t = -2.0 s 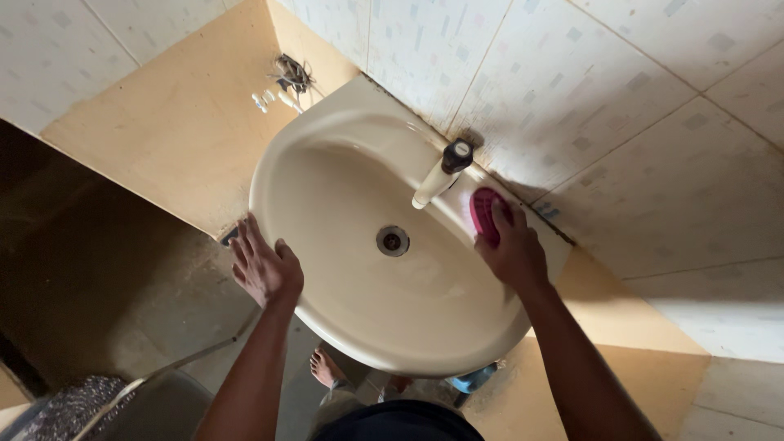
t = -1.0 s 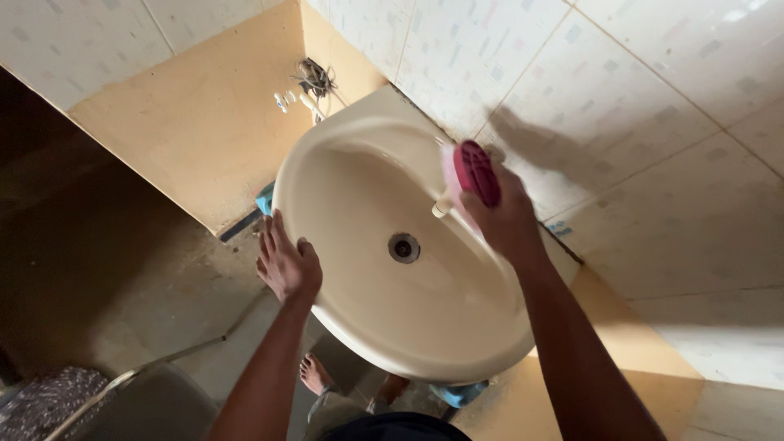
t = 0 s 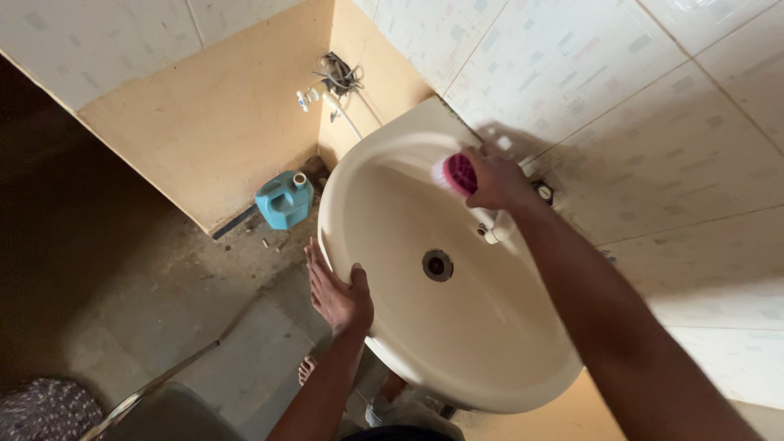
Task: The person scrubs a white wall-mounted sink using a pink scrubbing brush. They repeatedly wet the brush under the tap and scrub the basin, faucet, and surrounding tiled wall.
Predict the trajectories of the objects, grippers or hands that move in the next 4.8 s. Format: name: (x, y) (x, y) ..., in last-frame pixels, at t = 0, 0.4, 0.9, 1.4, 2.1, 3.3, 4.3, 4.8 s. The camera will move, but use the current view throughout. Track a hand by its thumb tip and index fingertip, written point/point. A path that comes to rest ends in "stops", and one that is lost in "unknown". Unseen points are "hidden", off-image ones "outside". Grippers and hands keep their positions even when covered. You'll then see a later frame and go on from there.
pink scrubbing brush: (458, 174) (470, 163) (567, 190) (566, 258) (599, 276) (558, 239) (579, 278) (569, 257)
right hand: (470, 207)/(468, 151) (475, 195)/(484, 141) (557, 213)/(604, 160) (554, 281)/(584, 246) (589, 296)/(606, 263) (551, 265)/(561, 236) (574, 300)/(588, 262) (561, 278)/(573, 252)

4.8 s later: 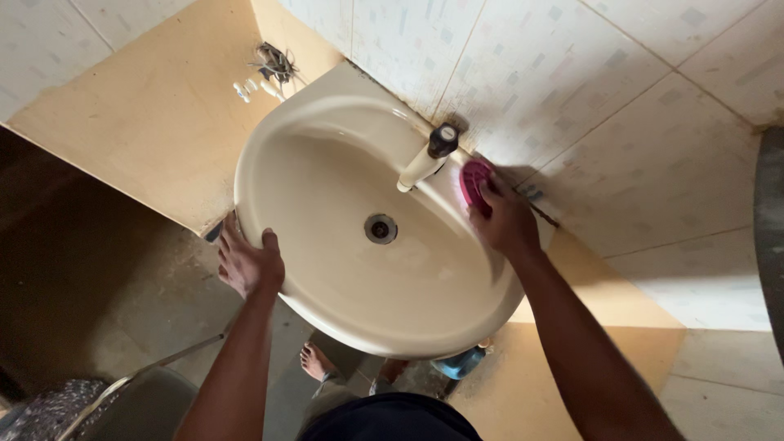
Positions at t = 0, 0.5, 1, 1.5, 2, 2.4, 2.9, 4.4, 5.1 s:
pink scrubbing brush: (478, 187) (472, 178) (490, 206) (461, 167) (491, 210) (465, 173) (474, 185) (466, 176) (471, 183)
right hand: (472, 209)/(482, 183) (461, 200)/(474, 174) (475, 233)/(490, 207) (456, 192)/(467, 162) (482, 237)/(494, 206) (459, 198)/(470, 168) (471, 211)/(480, 176) (462, 202)/(472, 168) (466, 209)/(476, 177)

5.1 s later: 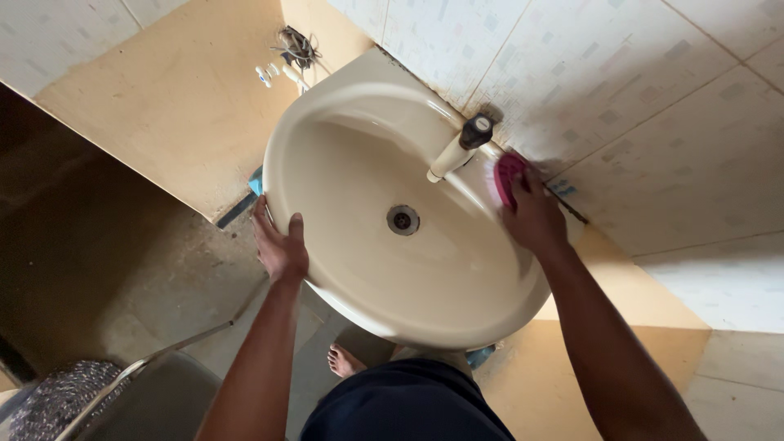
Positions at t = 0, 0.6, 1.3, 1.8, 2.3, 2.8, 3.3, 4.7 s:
pink scrubbing brush: (510, 180) (490, 211) (485, 218) (479, 202) (494, 209) (528, 215) (489, 263) (356, 190)
left hand: (299, 216)/(261, 195) (302, 216)/(263, 195) (306, 219)/(265, 197) (303, 217)/(263, 196) (303, 222)/(263, 202) (285, 290)/(259, 285) (318, 326)/(297, 314) (300, 248)/(271, 225)
right hand: (504, 207)/(515, 174) (506, 236)/(499, 198) (508, 237)/(482, 201) (499, 229)/(488, 195) (506, 237)/(506, 202) (528, 246)/(534, 209) (504, 288)/(495, 245) (347, 216)/(359, 186)

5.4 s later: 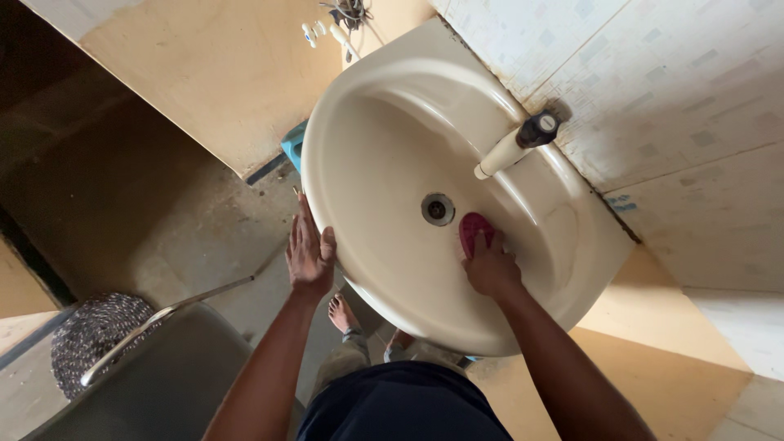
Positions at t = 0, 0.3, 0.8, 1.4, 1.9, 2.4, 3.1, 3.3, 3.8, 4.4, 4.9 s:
pink scrubbing brush: (478, 236) (451, 208) (453, 222) (441, 225) (443, 228) (455, 219) (481, 249) (465, 236) (465, 258) (478, 300) (444, 225)
right hand: (465, 260)/(482, 231) (442, 236)/(454, 205) (449, 250)/(456, 217) (441, 258)/(446, 224) (446, 260)/(447, 224) (455, 239)/(457, 211) (480, 252)/(483, 249) (468, 250)/(473, 229) (470, 275)/(469, 249) (495, 317)/(485, 293) (446, 253)/(450, 220)

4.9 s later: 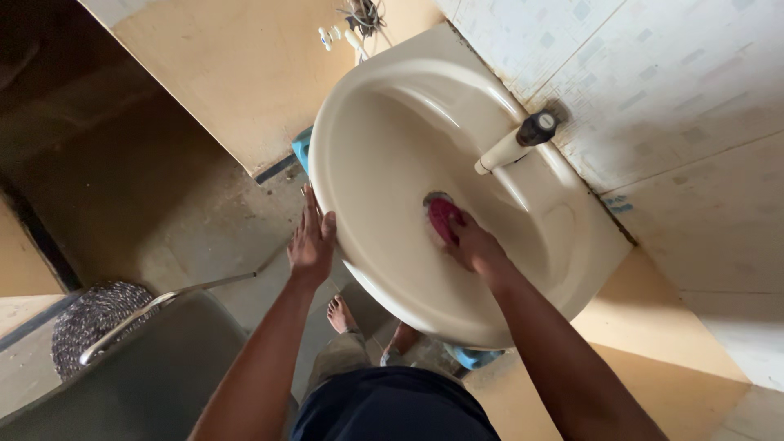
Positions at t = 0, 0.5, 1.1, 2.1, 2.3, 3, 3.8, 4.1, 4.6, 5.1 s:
pink scrubbing brush: (446, 222) (463, 259) (473, 252) (463, 236) (463, 236) (448, 210) (456, 207) (457, 203) (465, 218) (464, 230)
black tap knob with white cap: (540, 126) (540, 126) (540, 126) hidden hidden (526, 128) (523, 131) hidden hidden hidden
left hand: (331, 213)/(305, 187) (326, 210)/(298, 173) (377, 158)/(385, 112) (541, 137)/(536, 105) (542, 125)/(521, 110) (516, 124)/(524, 117) (538, 112)/(526, 110) (542, 137)/(530, 110) stops
right hand: (447, 249)/(452, 219) (460, 286)/(470, 253) (456, 277)/(473, 253) (450, 260)/(470, 234) (453, 253)/(474, 234) (462, 188)/(443, 191) (477, 190)/(461, 185) (479, 186)/(461, 180) (478, 206)/(464, 199) (476, 218)/(468, 226)

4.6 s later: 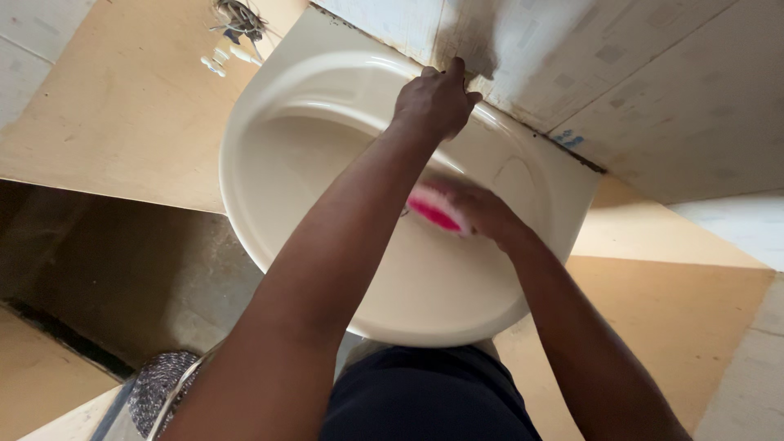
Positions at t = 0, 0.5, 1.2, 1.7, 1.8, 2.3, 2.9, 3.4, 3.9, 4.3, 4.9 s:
pink scrubbing brush: (437, 211) (444, 221) (452, 234) (452, 249) (452, 245) (437, 206) (386, 189) (427, 274) (436, 207) (403, 182) (419, 207)
left hand: (478, 95)/(457, 74) (477, 93)/(456, 69) (447, 111)/(469, 76) (439, 120)/(448, 118) (438, 121)/(445, 118) (272, 193)/(282, 174) (250, 216)/(228, 200) (249, 216)/(229, 200) (247, 216)/(229, 201) (249, 215)/(230, 198) (264, 210)/(238, 201)
right hand: (445, 196)/(430, 189) (449, 206)/(447, 213) (462, 230)/(471, 231) (460, 282)/(463, 233) (460, 277)/(458, 230) (437, 240)/(438, 206) (390, 219)/(386, 186) (449, 298)/(430, 261) (433, 244)/(436, 202) (402, 217)/(403, 177) (427, 233)/(419, 201)

